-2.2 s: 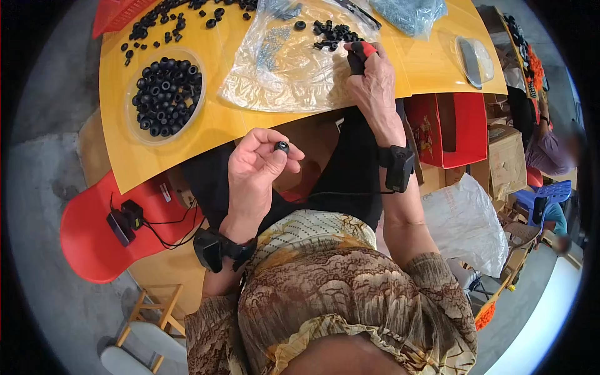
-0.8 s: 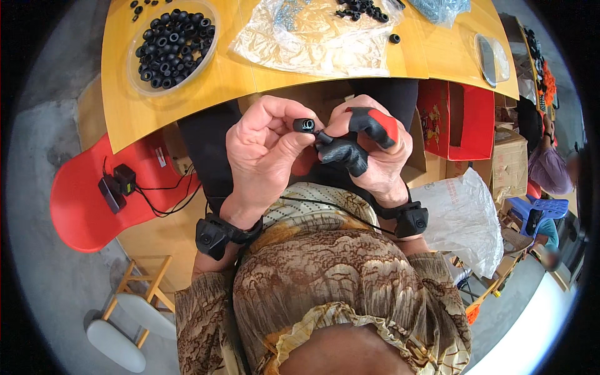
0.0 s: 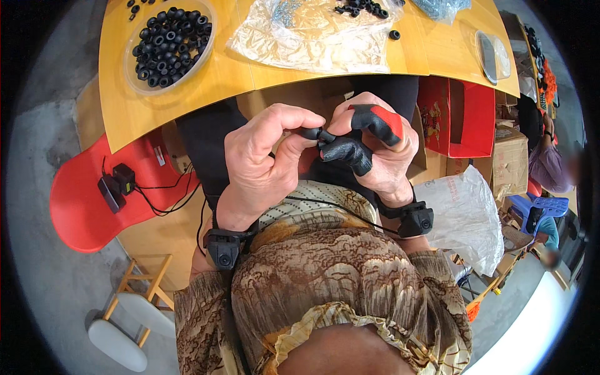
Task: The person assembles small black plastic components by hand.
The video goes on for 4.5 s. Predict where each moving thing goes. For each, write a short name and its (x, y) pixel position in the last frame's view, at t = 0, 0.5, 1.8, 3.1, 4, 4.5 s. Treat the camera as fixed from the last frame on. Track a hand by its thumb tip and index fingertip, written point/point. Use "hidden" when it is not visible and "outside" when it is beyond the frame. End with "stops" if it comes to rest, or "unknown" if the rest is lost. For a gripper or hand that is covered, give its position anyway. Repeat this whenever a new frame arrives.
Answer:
round black plastic shell: (310, 133) (312, 137) (318, 143) (322, 154) (315, 143) hidden
left hand: (313, 129)/(313, 119) (308, 135)/(316, 128) (318, 140)/(322, 134) (323, 146)/(323, 143) (342, 124)/(336, 108) (332, 126)/(339, 101)
right hand: (320, 151)/(337, 131) (331, 145)/(335, 139) (334, 148)/(341, 143) (327, 163)/(330, 141) (314, 158)/(313, 130) (422, 131)/(408, 119)

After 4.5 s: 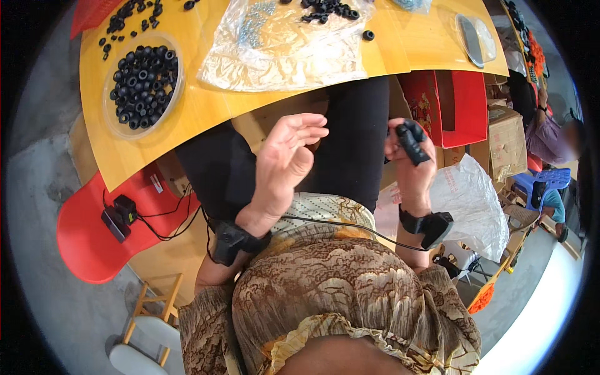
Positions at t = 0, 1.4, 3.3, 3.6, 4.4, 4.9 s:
left hand: (307, 151)/(317, 117) (274, 125)/(273, 109) (238, 124)/(231, 108) (198, 116)/(193, 101) outside (274, 2)/outside
right hand: (409, 132)/(393, 121) (340, 37)/(341, 26) (267, 49)/(267, 41) (273, 45)/(274, 37) (258, 57)/(259, 47) (272, 66)/(277, 51)

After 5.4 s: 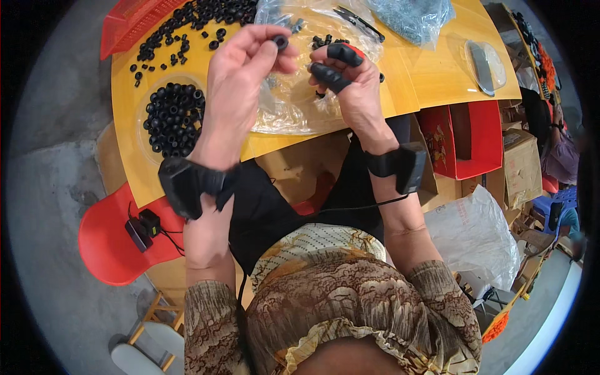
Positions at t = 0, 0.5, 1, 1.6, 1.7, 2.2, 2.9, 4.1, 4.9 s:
round black plastic shell: (279, 42) (273, 143) (283, 169) (287, 187) (288, 187) (293, 183) (288, 180) (284, 180) (294, 189)
small black plastic plunger: (321, 93) (318, 95) (318, 95) (318, 95) (318, 95) (318, 95) (318, 95) (323, 140) (314, 196)
small metal spring: hidden (308, 136) (293, 168) (294, 192) (295, 192) (292, 186) (288, 179) (284, 180) (295, 190)
left hand: (273, 43)/(287, 36) (267, 145)/(276, 128) (286, 175)/(281, 156) (288, 194)/(283, 171) (285, 197)/(283, 172) (295, 188)/(296, 175) (284, 183)/(293, 173) (285, 185)/(290, 173) (297, 193)/(296, 179)
right hand: (317, 68)/(316, 61) (311, 142)/(310, 118) (308, 173)/(303, 158) (303, 196)/(303, 181) (304, 197)/(304, 182) (311, 195)/(305, 190) (392, 85)/(392, 73) (327, 148)/(329, 133) (311, 206)/(316, 193)

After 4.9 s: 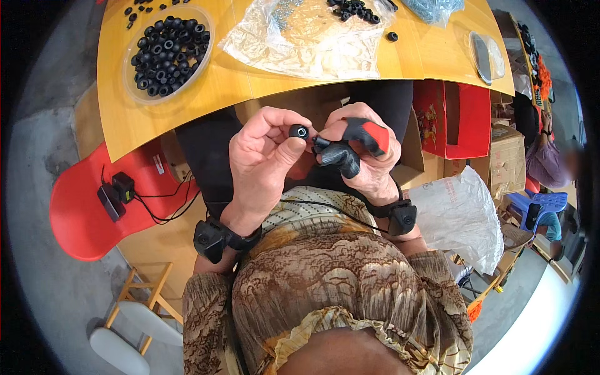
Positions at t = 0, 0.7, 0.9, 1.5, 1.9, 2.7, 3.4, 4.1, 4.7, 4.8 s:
round black plastic shell: (299, 132) (309, 145) (310, 146) (313, 148) (314, 150) (319, 151) (327, 161) (326, 162) (310, 171) hidden
small black plastic plunger: (321, 142) (326, 151) (327, 151) (328, 154) (328, 153) (333, 155) hidden hidden hidden hidden
small metal spring: (301, 132) (317, 146) (318, 146) hidden hidden hidden hidden hidden hidden hidden
left hand: (304, 136)/(303, 121) (316, 151)/(314, 134) (317, 150)/(314, 136) (314, 149)/(314, 139) (310, 148)/(318, 141) (318, 147)/(321, 142) (323, 160)/(330, 156) (325, 158)/(331, 157) (322, 179)/(330, 123) (344, 166)/(333, 129)
right hand: (316, 154)/(324, 139) (321, 164)/(328, 147) (325, 162)/(330, 147) (329, 163)/(335, 150) (327, 160)/(337, 149) (335, 168)/(339, 146) (333, 174)/(348, 163) (327, 174)/(336, 151) (313, 181)/(305, 153) (306, 184)/(305, 155)

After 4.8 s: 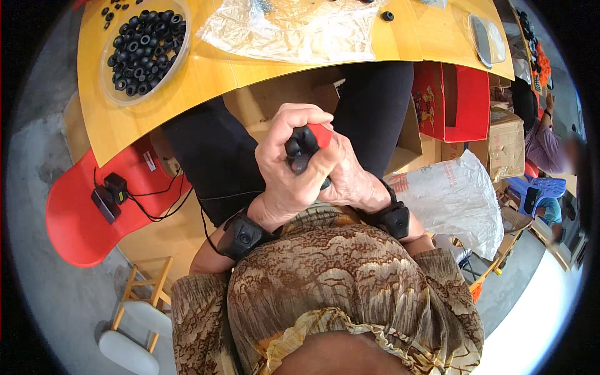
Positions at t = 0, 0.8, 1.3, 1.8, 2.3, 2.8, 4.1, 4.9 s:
round black plastic shell: (387, 16) (387, 16) (387, 16) (387, 16) (387, 16) (385, 16) (246, 81) (270, 99)
left hand: (338, 158)/(325, 116) (304, 115)/(325, 100) (322, 124)/(325, 114) (295, 114)/(297, 102) (298, 113)/(298, 103) (302, 109)/(304, 98) (241, 87)/(257, 69) (255, 101)/(276, 92)
right hand: (299, 175)/(296, 145) (414, 121)/(401, 111) (410, 78)/(416, 63) (344, 13)/(343, 5) (342, 21)/(340, 9) (381, 26)/(384, 17) (298, 12)/(303, 3) (304, 110)/(300, 95)

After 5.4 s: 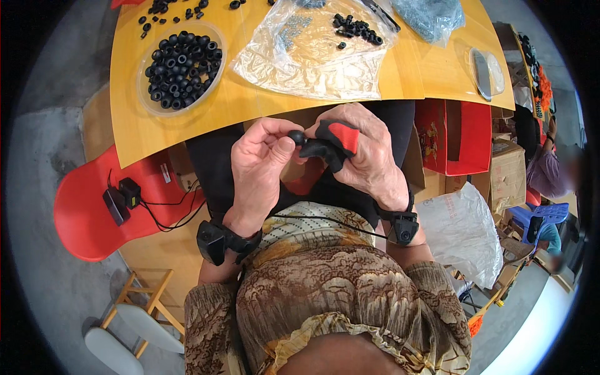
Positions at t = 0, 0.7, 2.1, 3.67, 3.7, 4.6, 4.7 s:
round black plastic shell: (296, 138) (292, 138) (292, 132) (309, 149) (309, 149) (311, 153) (310, 154)
small black plastic plunger: (341, 45) (341, 45) (328, 128) (325, 154) (324, 154) (327, 158) (327, 159)
small metal spring: (306, 141) hidden (296, 134) (316, 152) (316, 152) (320, 155) (319, 156)
left hand: (292, 137)/(297, 129) (293, 137)/(299, 131) (290, 135)/(301, 126) (312, 152)/(314, 138) (313, 153)/(314, 139) (317, 158)/(315, 142) (316, 156)/(315, 142)
right hand: (317, 148)/(321, 135) (318, 159)/(319, 139) (332, 135)/(324, 118) (321, 166)/(331, 149) (321, 166)/(332, 150) unknown

